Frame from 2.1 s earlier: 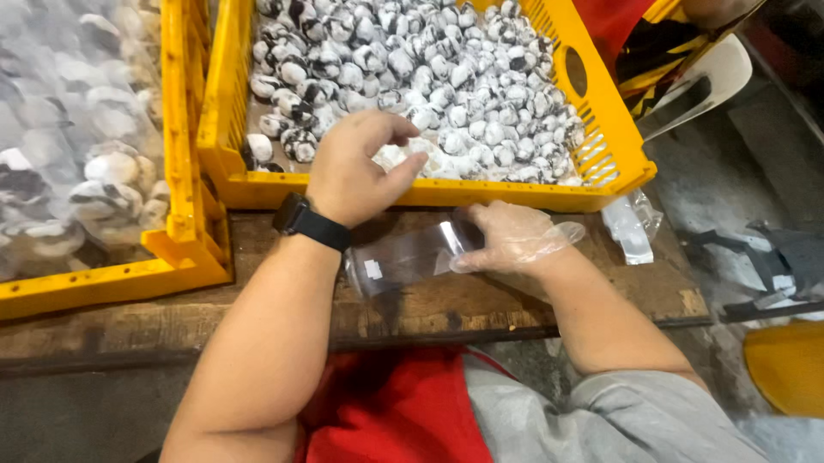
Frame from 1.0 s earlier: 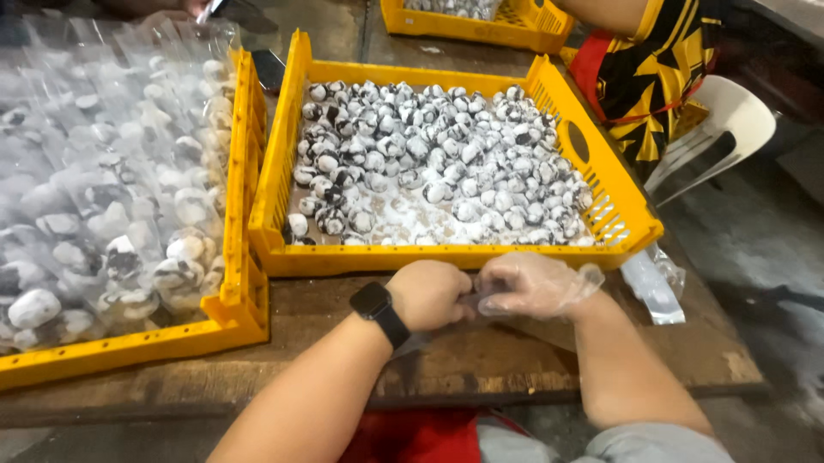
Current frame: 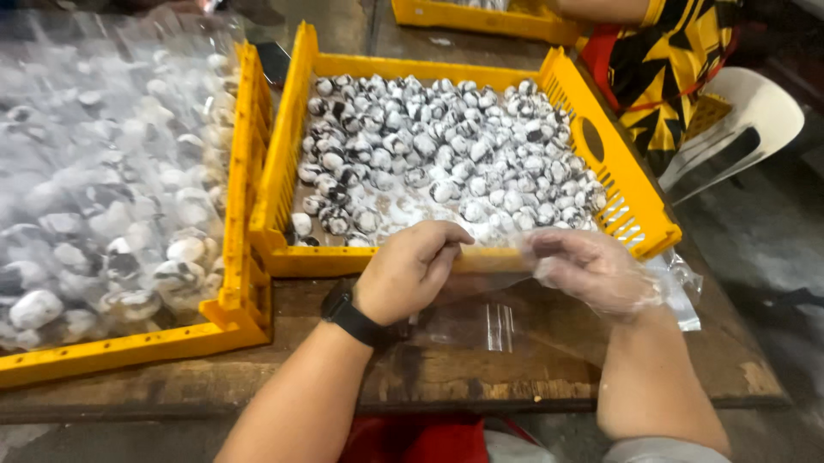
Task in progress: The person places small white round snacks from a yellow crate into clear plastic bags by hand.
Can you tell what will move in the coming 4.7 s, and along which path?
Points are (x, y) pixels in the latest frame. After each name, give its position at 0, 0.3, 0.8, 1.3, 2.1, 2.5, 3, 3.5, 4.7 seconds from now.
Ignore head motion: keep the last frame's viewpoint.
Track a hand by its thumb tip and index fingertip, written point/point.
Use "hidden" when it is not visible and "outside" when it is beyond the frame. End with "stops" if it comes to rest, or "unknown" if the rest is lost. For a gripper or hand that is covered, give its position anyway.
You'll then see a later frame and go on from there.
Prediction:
clear plastic bag: (492, 260) (434, 207) (393, 189) (401, 196) (398, 191) (399, 192) (397, 190) (400, 193) (409, 176)
left hand: (452, 249)/(464, 237) (416, 217)/(409, 200) (388, 196)/(383, 190) (391, 204)/(389, 200) (398, 208)/(395, 207) (395, 207)/(393, 210) (396, 211)/(382, 189) (389, 213)/(382, 196) (411, 222)/(401, 179)
right hand: (539, 267)/(524, 240) (471, 204)/(456, 196) (408, 220)/(388, 180) (409, 213)/(401, 196) (416, 207)/(409, 209) (412, 207)/(405, 209) (413, 209)/(407, 206) (408, 210)/(402, 204) (415, 211)/(399, 210)

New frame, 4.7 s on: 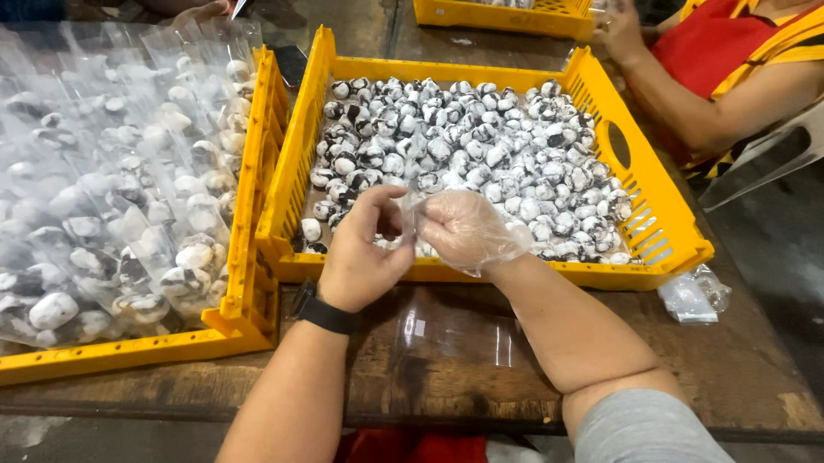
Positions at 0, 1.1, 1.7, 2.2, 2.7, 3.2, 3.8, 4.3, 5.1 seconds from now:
clear plastic bag: (412, 186) (330, 170) (394, 122) (329, 167) (331, 147) (396, 172) (431, 176) (412, 238) (420, 248)
left hand: (414, 234)/(402, 191) (403, 237)/(404, 216) (383, 212)/(368, 227) (388, 240)/(380, 244) (396, 233)/(381, 242) (424, 247)/(413, 260) (465, 288)/(452, 289) (329, 193)/(340, 162) (359, 199)/(388, 185)
right hand: (418, 222)/(402, 221) (395, 211)/(377, 196) (401, 196)/(428, 136) (377, 197)/(355, 169) (386, 192)/(351, 171) (380, 149)/(385, 151) (435, 138)/(414, 130) (352, 258)/(346, 249) (352, 263)/(344, 250)

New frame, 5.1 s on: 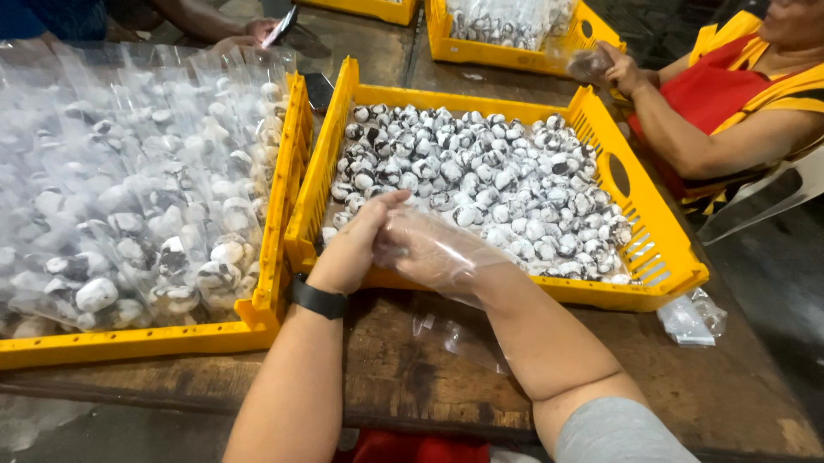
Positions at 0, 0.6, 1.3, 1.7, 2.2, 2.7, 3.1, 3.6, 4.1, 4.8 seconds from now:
clear plastic bag: (435, 250) (417, 212) (410, 210) (426, 217) (411, 209) (405, 213) (391, 209) (386, 172) (379, 158) (375, 156)
left hand: (382, 204)/(407, 194) (338, 188)/(365, 174) (374, 202)/(372, 180) (364, 200)/(376, 184) (343, 188)/(363, 183) (342, 183)/(358, 182) (327, 179)/(358, 176) (308, 186)/(333, 175) (297, 187)/(327, 170) (297, 189)/(326, 173)
right hand: (375, 258)/(368, 247) (468, 218)/(442, 207) (436, 214)/(420, 225) (435, 215)/(419, 219) (449, 196)/(430, 204) (416, 222)/(406, 201) (410, 235)/(419, 221) (437, 129)/(449, 140) (351, 232)/(348, 224) (394, 215)/(385, 206)

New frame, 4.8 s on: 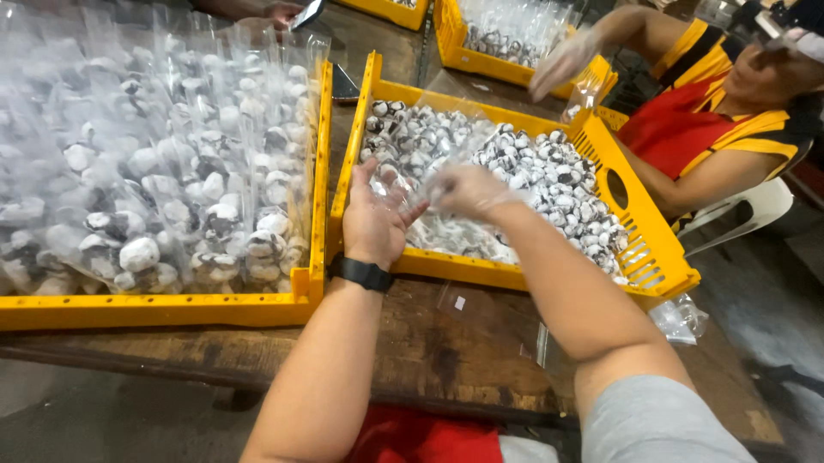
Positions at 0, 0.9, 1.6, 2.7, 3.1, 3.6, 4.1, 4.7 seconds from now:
clear plastic bag: (427, 148) (411, 153) (413, 160) (413, 151) (406, 154) (401, 149) (395, 158) (405, 154)
handful of white round snacks: (444, 188) (390, 185) (390, 186) (386, 182) hidden hidden hidden hidden
left hand: (355, 170)/(376, 159) (346, 174)/(387, 157) (348, 178)/(385, 163) (346, 174)/(383, 160) (348, 179)/(391, 158) (349, 183)/(394, 159) (353, 188)/(390, 165) (353, 188)/(389, 167)
right hand: (436, 204)/(426, 196) (405, 180)/(394, 176) (411, 229)/(408, 216) (470, 105)/(473, 63) (421, 219)/(416, 206) (429, 221)/(432, 223) (406, 192)/(407, 180) (389, 192)/(386, 189)

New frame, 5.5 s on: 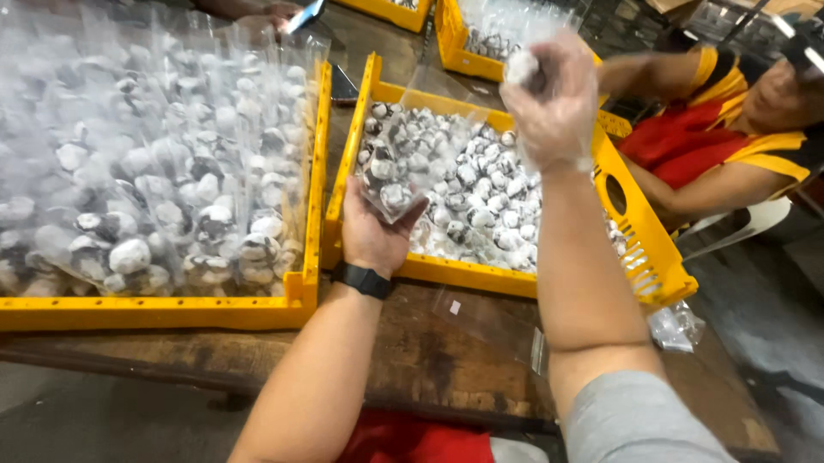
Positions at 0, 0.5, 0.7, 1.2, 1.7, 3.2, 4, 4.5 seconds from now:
clear plastic bag: (415, 152) (407, 158) stops
handful of white round snacks: (525, 71) (412, 164) hidden hidden hidden hidden hidden hidden
handful of white round snacks: hidden hidden hidden (461, 219) (507, 121) hidden hidden hidden
right hand: (504, 82)/(534, 51) (489, 95)/(485, 61) (449, 187)/(456, 179) (455, 239)/(460, 213) (489, 136)/(494, 133) (435, 200)/(435, 192) (458, 79)/(463, 63) (454, 217)/(445, 202)

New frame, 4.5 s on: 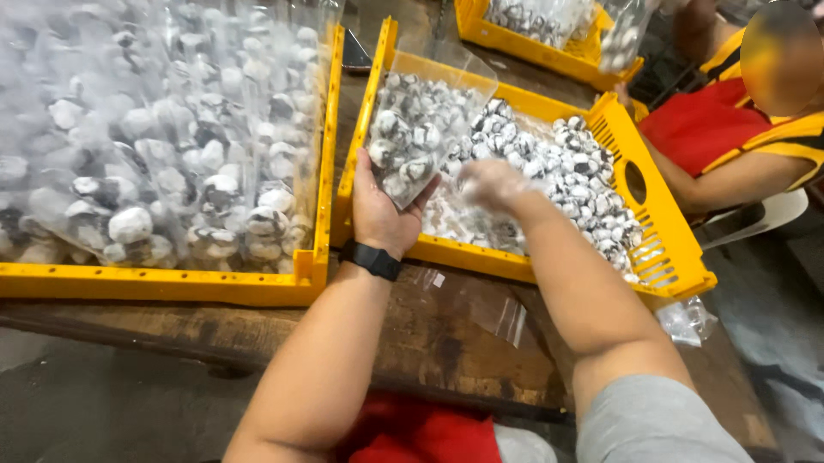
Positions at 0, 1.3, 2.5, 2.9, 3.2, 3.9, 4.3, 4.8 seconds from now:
clear plastic bag: (422, 131) (427, 128) (731, 247) (762, 226) (690, 206) hidden hidden hidden
clear plastic bag: (474, 304) (474, 304) (474, 304) (474, 304) (474, 304) (467, 306) (498, 292) (500, 245)
left hand: (358, 151)/(396, 136) (361, 149)/(400, 132) (501, 295)/(497, 293) (474, 331)/(488, 292) (480, 330)/(483, 293) (486, 324)/(503, 291) (498, 299)/(495, 293) (462, 256)/(449, 256)
right hand: (468, 199)/(459, 181) (468, 88)/(473, 73) (802, 187)/(808, 185) outside (706, 183)/(727, 189) (675, 189)/(685, 182) (573, 230)/(582, 196) (578, 233)/(571, 226)

